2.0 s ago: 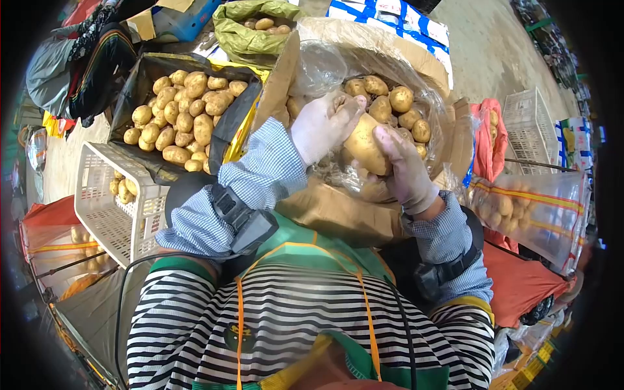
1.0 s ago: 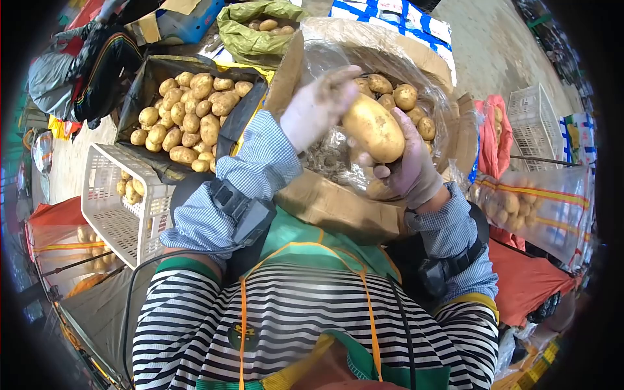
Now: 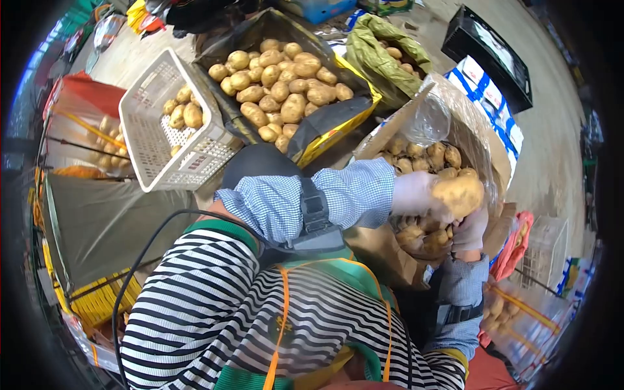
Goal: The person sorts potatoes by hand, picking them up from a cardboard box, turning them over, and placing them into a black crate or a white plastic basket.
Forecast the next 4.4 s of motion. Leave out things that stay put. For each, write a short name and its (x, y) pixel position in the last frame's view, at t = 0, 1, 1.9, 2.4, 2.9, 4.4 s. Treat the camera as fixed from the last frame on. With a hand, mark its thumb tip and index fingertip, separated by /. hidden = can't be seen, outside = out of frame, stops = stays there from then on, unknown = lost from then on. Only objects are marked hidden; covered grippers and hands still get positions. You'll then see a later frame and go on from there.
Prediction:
long smooth potato: (457, 195) (269, 109) stops
round yellow potato: hidden hidden (453, 196) (455, 192) (454, 193) (309, 75)
left hand: (448, 222)/(444, 204) (425, 122)/(428, 120) (456, 156)/(455, 156) (460, 163)/(451, 163) (458, 151)/(457, 145) (310, 68)/(330, 78)
right hand: (481, 184)/(463, 186) (390, 169)/(388, 171) (477, 213)/(447, 180) (478, 199)/(448, 175) (471, 192)/(444, 182) (448, 181)/(429, 180)

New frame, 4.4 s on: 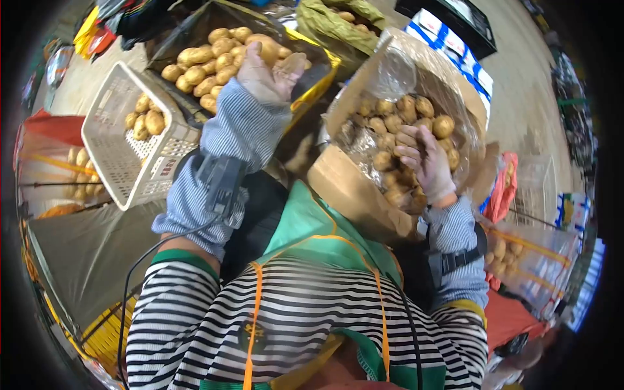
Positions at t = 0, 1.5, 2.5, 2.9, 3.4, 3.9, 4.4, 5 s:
plump yellow potato: hidden hidden hidden hidden (352, 122) (411, 141) (395, 119) (254, 87)
left hand: (261, 41)/(284, 48) (428, 106)/(420, 101) (358, 62)/(357, 57) (345, 76)/(343, 55) (352, 60)/(353, 54) (429, 134)/(421, 112) (414, 100)/(416, 100) (380, 58)/(388, 68)
right hand: (425, 127)/(406, 131) (435, 166)/(424, 125) (507, 141)/(498, 134) (341, 101)/(345, 89) (355, 117)/(351, 111) (439, 130)/(411, 130) (433, 130)/(405, 138) (374, 143)/(370, 151)

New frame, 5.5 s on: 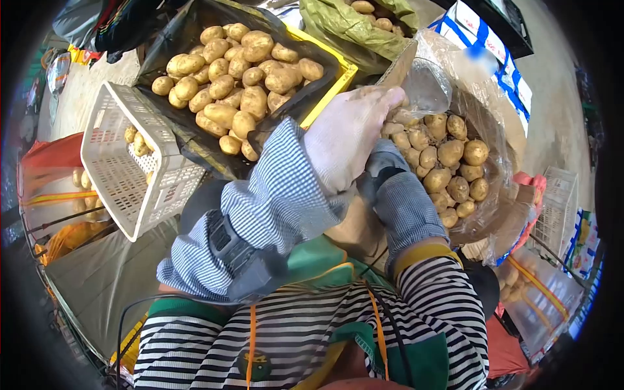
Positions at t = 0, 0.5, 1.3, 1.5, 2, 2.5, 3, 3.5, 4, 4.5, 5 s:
flat oval potato: hidden (373, 144) (405, 147) (400, 151) (384, 135) (443, 182) (438, 191) (433, 145) (432, 204) (423, 167) (240, 103)
left hand: (384, 130)/(400, 101) (434, 142)/(436, 134) (458, 195)/(454, 174) (447, 163)/(439, 144) (409, 155)/(438, 142) (462, 202)/(458, 184) (463, 210)/(448, 194) (434, 224)/(452, 165) (414, 270)/(448, 231) (395, 207)/(419, 193) (377, 125)/(407, 137)
right hand: (355, 144)/(357, 134) (388, 164)/(383, 150) (484, 211)/(443, 211) (484, 223)/(446, 211) (477, 229)/(445, 213) (481, 252)/(484, 210) (494, 228)/(457, 217) (474, 231)/(478, 193) (481, 227)/(469, 203) (487, 206)/(474, 185) (432, 175)/(427, 168)

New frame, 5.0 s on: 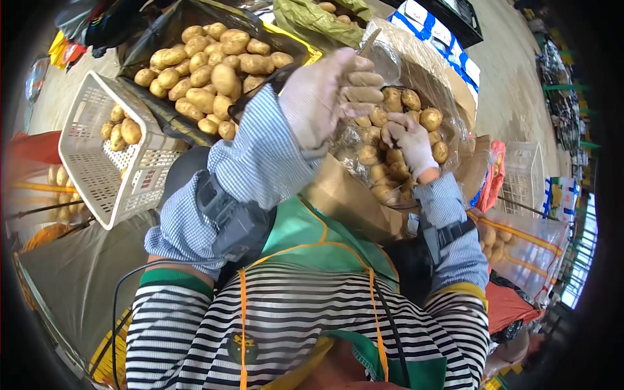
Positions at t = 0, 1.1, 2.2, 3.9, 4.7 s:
small round potato: hidden (362, 112) (358, 70) hidden hidden
left hand: (343, 50)/(365, 68) (350, 67)/(351, 51) (363, 75)/(359, 49) unknown
right hand: (392, 122)/(387, 120) (361, 123)/(355, 112) (372, 140)/(376, 134) (427, 139)/(414, 124) (472, 133)/(463, 131)

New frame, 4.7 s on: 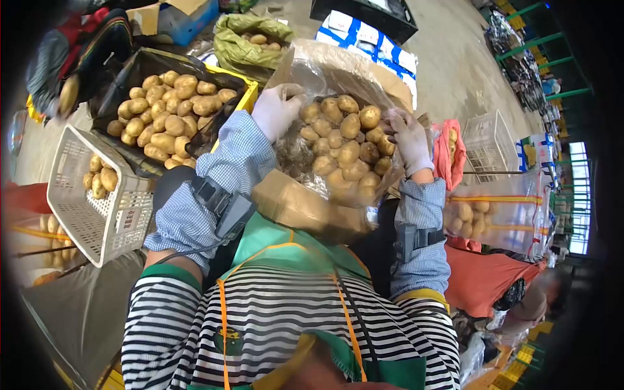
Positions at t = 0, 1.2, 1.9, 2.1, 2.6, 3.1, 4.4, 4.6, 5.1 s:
speckled oval potato: hidden (325, 112) (338, 130) (337, 123) (334, 114) (334, 113) (145, 73) stops
clear plastic box liner: (339, 122) (341, 107) stops
left hand: (302, 99)/(299, 90) (339, 116)/(353, 119) (336, 139)/(347, 101) (335, 134)/(339, 89) (325, 129)/(331, 83) (324, 128)/(334, 77) (270, 56)/(282, 52) (275, 66)/(283, 56) (299, 79)/(301, 77)
right hand: (392, 112)/(388, 115) (363, 143)/(365, 116) (349, 126)/(357, 102) (353, 112)/(349, 102) (342, 125)/(356, 88) (345, 126)/(361, 92) (352, 151)/(357, 142) (367, 152)/(369, 143) (342, 133)/(355, 107)

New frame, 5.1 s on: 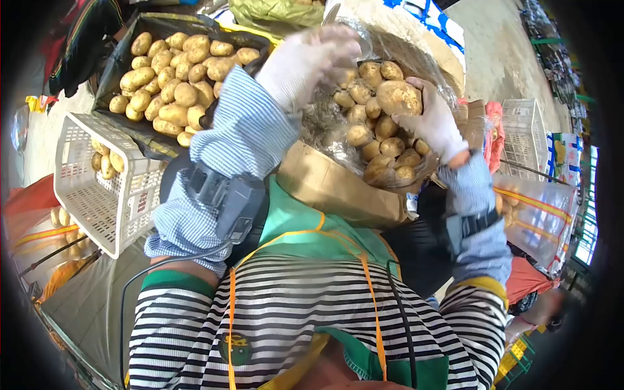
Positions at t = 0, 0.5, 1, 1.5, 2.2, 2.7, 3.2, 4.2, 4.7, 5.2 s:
large muddy potato: (399, 98) (407, 121) (398, 104) (389, 96) (407, 95) (407, 96) (401, 91) (385, 118) (374, 127) (394, 128)
left hand: (357, 47)/(355, 43) (405, 105)/(403, 92) (399, 83)/(391, 67) (385, 67)/(379, 52) (396, 98)/(398, 60) (387, 93)/(395, 57) (390, 123)/(405, 59) (381, 78)/(384, 79) (371, 88)/(364, 78) (380, 85)/(370, 102)
right hand: (398, 117)/(413, 85) (435, 106)/(418, 92) (416, 126)/(422, 94) (394, 130)/(404, 99) (406, 127)/(421, 96) (421, 113)/(415, 83) (401, 126)/(429, 73) (372, 135)/(400, 93) (372, 126)/(374, 107) (381, 148)/(382, 123)

